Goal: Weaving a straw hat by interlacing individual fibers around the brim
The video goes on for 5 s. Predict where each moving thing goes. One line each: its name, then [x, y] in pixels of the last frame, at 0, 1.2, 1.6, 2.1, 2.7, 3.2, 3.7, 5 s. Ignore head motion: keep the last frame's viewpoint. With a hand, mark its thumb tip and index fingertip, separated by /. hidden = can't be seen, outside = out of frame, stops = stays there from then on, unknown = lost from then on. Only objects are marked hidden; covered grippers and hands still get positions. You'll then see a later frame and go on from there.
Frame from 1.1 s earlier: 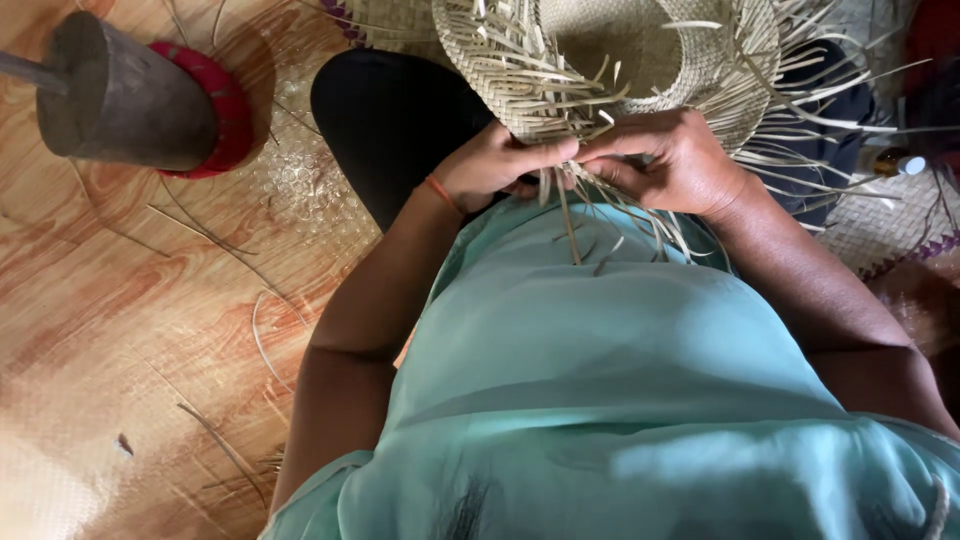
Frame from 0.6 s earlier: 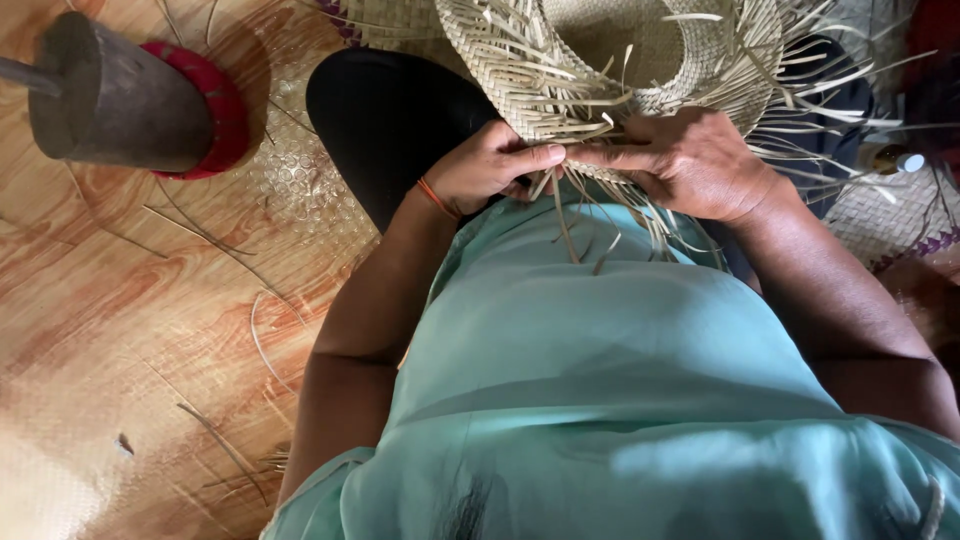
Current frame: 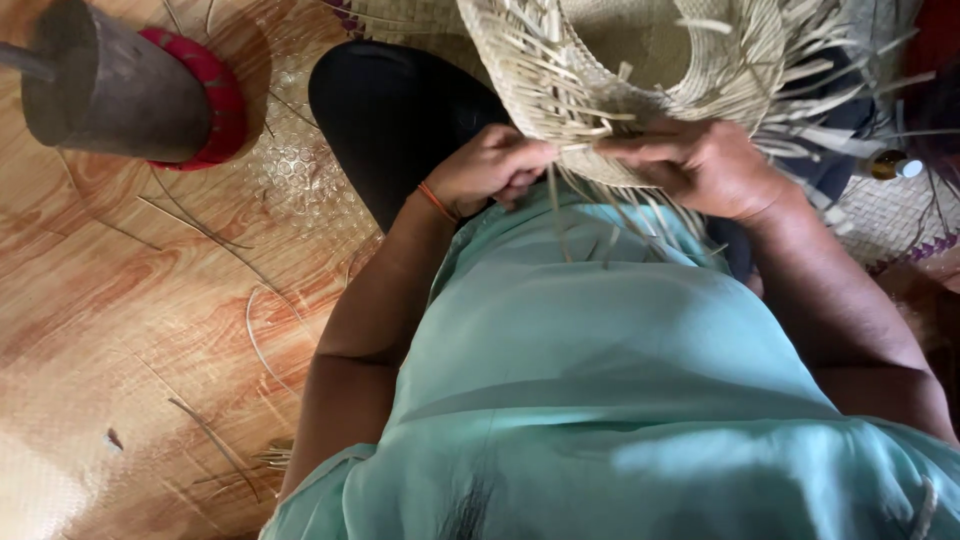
partly woven straw hat: [627, 72] [621, 69] [619, 70] [620, 72] [621, 75] [615, 79] [628, 76] [655, 85]
left hand: [550, 154]/[530, 181] [525, 127]/[509, 166] [523, 129]/[524, 159] [525, 125]/[516, 167] [524, 124]/[499, 166] [538, 134]/[514, 156] [537, 127]/[542, 143] [536, 114]/[540, 93]
right hand: [637, 161]/[606, 148] [614, 154]/[582, 135] [608, 154]/[575, 137] [602, 154]/[571, 145] [598, 155]/[563, 164] [586, 161]/[572, 154] [605, 164]/[571, 150] [600, 137]/[600, 125]

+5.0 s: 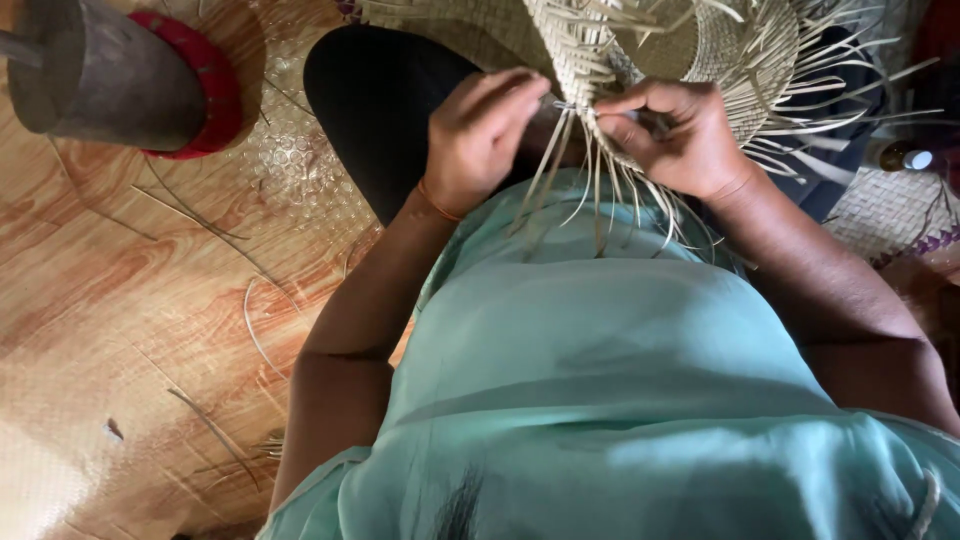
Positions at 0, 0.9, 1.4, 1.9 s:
left hand: [538, 102]/[542, 81] [559, 119]/[559, 108] [568, 126]/[549, 70] [571, 131]/[571, 122]

